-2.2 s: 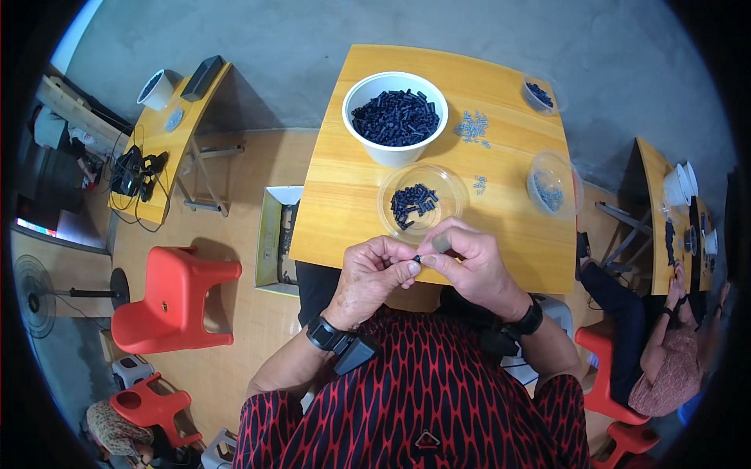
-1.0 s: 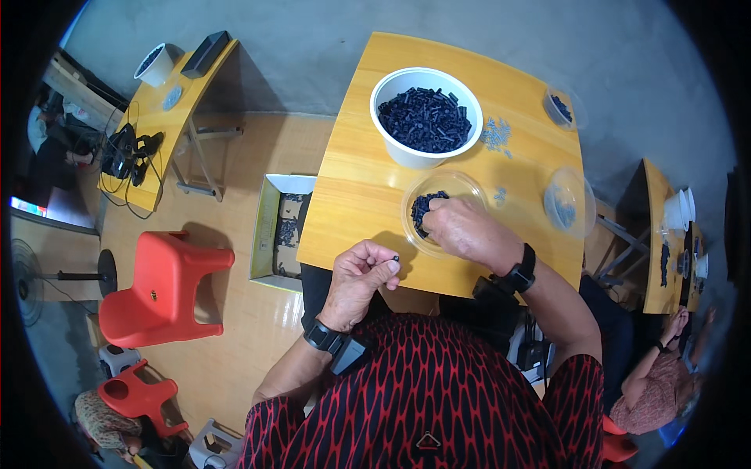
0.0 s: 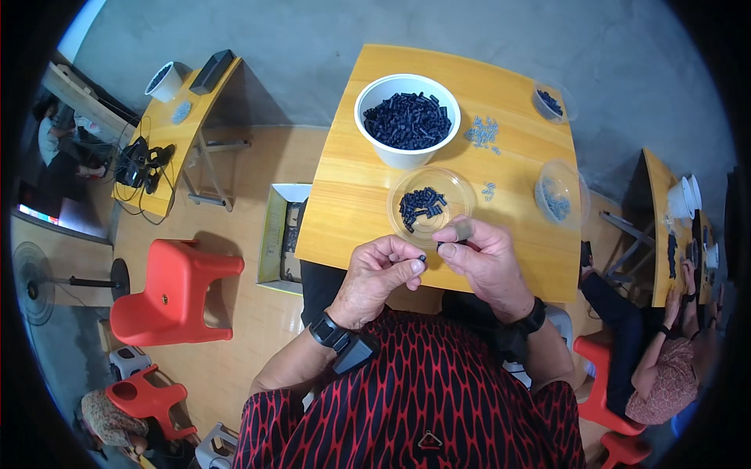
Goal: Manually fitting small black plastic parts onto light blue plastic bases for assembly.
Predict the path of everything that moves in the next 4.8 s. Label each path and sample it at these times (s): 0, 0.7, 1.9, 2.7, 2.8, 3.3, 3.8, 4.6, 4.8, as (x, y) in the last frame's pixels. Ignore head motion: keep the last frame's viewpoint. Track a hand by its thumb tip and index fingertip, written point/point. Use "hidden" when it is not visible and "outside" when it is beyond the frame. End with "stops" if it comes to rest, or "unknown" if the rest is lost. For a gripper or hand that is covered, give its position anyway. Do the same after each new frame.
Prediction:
small black plastic part: (440, 245) (431, 258) (429, 269) hidden hidden hidden hidden hidden hidden
left hand: (418, 263)/(419, 257) (422, 267)/(424, 262) (416, 264)/(418, 260) (412, 261)/(416, 262) (411, 262)/(414, 262) (318, 241)/(319, 240) (273, 252)/(275, 253) (267, 246)/(268, 244) (259, 241)/(258, 238)
right hand: (445, 248)/(437, 238) (437, 259)/(432, 248) (420, 285)/(426, 264) (423, 281)/(432, 268) (421, 280)/(430, 267) (442, 262)/(448, 250) (489, 204)/(489, 198) (429, 214)/(433, 214) (427, 219)/(430, 214)

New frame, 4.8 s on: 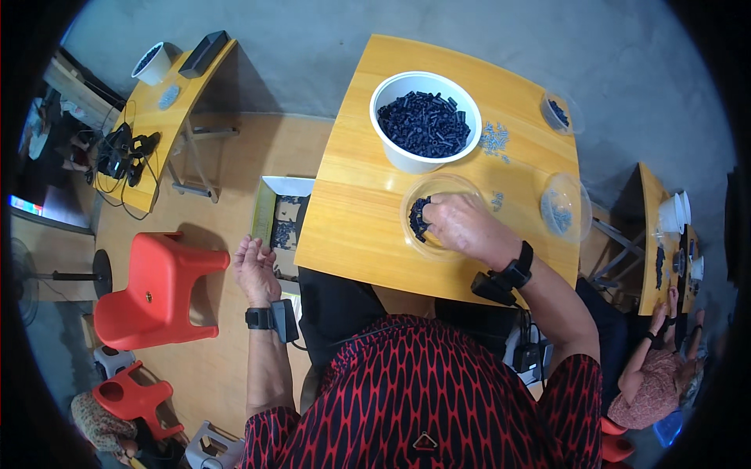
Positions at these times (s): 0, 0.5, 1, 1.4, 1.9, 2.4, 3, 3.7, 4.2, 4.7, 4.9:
small black plastic part: hidden (431, 274) (430, 289) (430, 283) (429, 276) (427, 273) (428, 274) (420, 273) (380, 255) stops
tiny light blue plastic piece: hidden hidden hidden hidden hidden (436, 272) (432, 274) (423, 273) (382, 254) stops
left hand: (250, 242)/(248, 238) (421, 281)/(419, 266) (425, 288)/(430, 284) unknown
right hand: (434, 227)/(438, 222) (450, 280)/(458, 275) (505, 222)/(506, 216) (501, 216)/(502, 214) (500, 242)/(499, 245) (447, 271)/(440, 268) (446, 279)/(444, 268) (490, 217)/(486, 209) (460, 220)/(463, 218) (438, 226)/(443, 223) (462, 210)/(467, 205)

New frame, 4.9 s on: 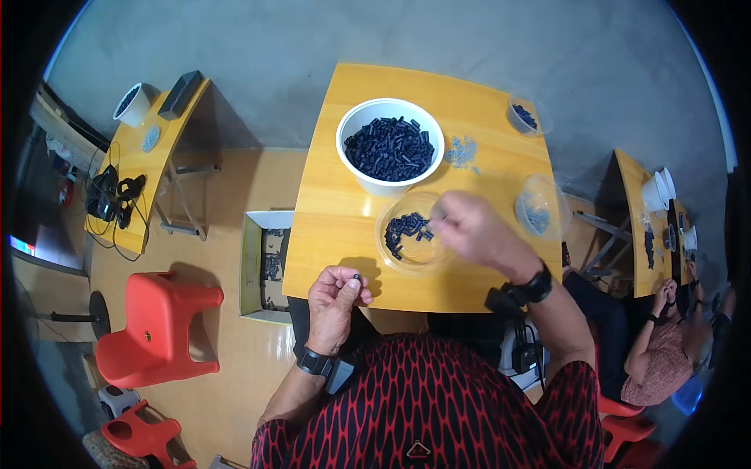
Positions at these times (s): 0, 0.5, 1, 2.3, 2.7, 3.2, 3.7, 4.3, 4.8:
small black plastic part: (357, 277) (407, 280) (415, 295) (410, 300) (408, 299) (407, 297) (407, 304) (416, 301) (424, 300)
tiny light blue plastic piece: (358, 276) (408, 278) (417, 293) hidden hidden hidden hidden hidden hidden
small black plastic part: hidden hidden (424, 294) (413, 298) (412, 296) (410, 294) (409, 303) (418, 300) (426, 296)
left hand: (355, 278)/(355, 273) (398, 282)/(400, 273) (409, 298)/(411, 293) (407, 303)/(408, 295) (408, 303)/(407, 300) (399, 299)/(403, 297) (399, 302)/(405, 305) (417, 299)/(420, 297) (414, 298)/(424, 299)
right hand: (435, 225)/(439, 220) (456, 262)/(451, 260) (436, 293)/(431, 290) (429, 297)/(432, 295) (426, 301)/(432, 297) (419, 306)/(424, 286) (410, 319)/(419, 302) (425, 315)/(429, 299) (424, 318)/(435, 299)

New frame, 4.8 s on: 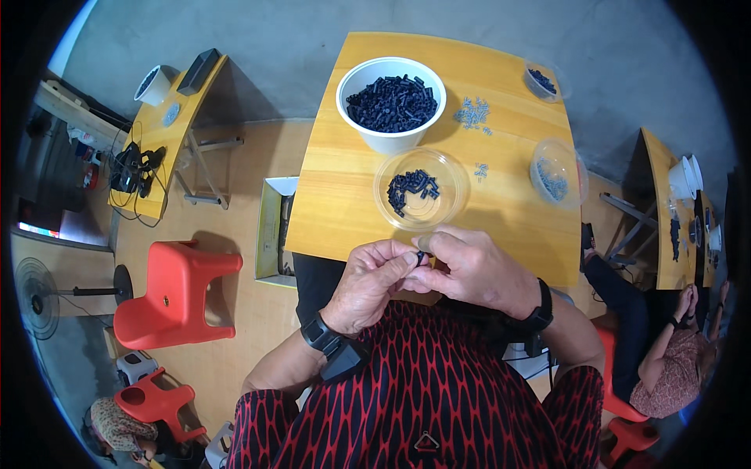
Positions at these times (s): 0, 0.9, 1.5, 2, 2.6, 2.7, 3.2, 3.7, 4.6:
small black plastic part: (419, 258) (397, 245) hidden hidden hidden hidden hidden hidden hidden
small black plastic part: (421, 254) (398, 244) hidden hidden hidden hidden hidden hidden hidden
left hand: (409, 256)/(420, 258) (388, 244)/(390, 246) (263, 245)/(263, 249) (279, 248)/(286, 251) (277, 250)/(285, 249) (270, 252)/(275, 254) (255, 221)/(249, 216) (343, 217)/(335, 209) (348, 214)/(342, 207)
right hand: (418, 278)/(431, 258) (427, 263)/(427, 251) (482, 175)/(484, 176) (490, 142)/(494, 146) (495, 175)/(494, 174) (493, 176)/(492, 175) (491, 180)/(490, 179) (495, 179)/(495, 178) (493, 189)/(497, 190)

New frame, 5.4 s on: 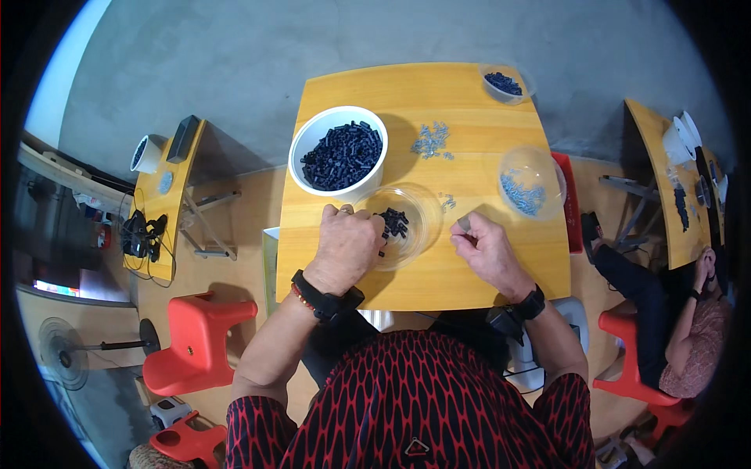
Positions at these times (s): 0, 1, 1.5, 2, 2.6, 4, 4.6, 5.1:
tiny light blue plastic piece: hidden hidden hidden (444, 247) (383, 270) (377, 287) (349, 276) (355, 279)
small black plastic part: hidden hidden hidden hidden (383, 274) (375, 289) (349, 278) (355, 281)
left hand: (374, 242)/(371, 237) (393, 231)/(388, 227) (390, 235)/(389, 231) (385, 235)/(388, 228) (381, 278)/(373, 268) (376, 297)/(371, 288) (348, 283)/(347, 277) (353, 285)/(353, 280)
right hand: (456, 238)/(461, 237) (452, 247)/(451, 247) (451, 247)/(447, 246) (449, 246)/(445, 244) (392, 270)/(385, 264) (397, 280)/(394, 276) (396, 239)/(400, 238) (372, 276)/(365, 270)

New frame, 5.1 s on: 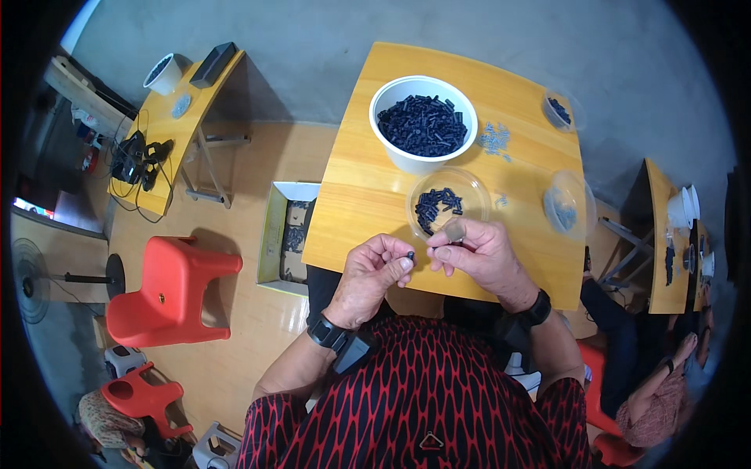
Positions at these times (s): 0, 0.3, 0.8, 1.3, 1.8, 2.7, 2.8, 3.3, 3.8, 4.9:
small black plastic part: (411, 254) (422, 258) (427, 259) (425, 256) (425, 256) (430, 257) (429, 259) (428, 264) (429, 266) hidden
small black plastic part: hidden (436, 247) (432, 251) (431, 249) (427, 254) (432, 255) (431, 258) (430, 260) (431, 262) hidden
left hand: (409, 259)/(408, 253) (418, 261)/(419, 255) (424, 263)/(425, 256) (424, 261)/(423, 254) (423, 262)/(421, 254) (420, 260)/(422, 254) (420, 260)/(423, 254) (421, 267)/(423, 263) (425, 270)/(425, 267) (423, 274)/(423, 272)
right hand: (438, 252)/(432, 244) (442, 251)/(436, 241) (439, 254)/(434, 244) (439, 249)/(435, 243) (435, 251)/(434, 247) (430, 271)/(427, 244) (427, 276)/(431, 253) (439, 267)/(445, 260) (437, 262)/(443, 262) (430, 294)/(440, 281)

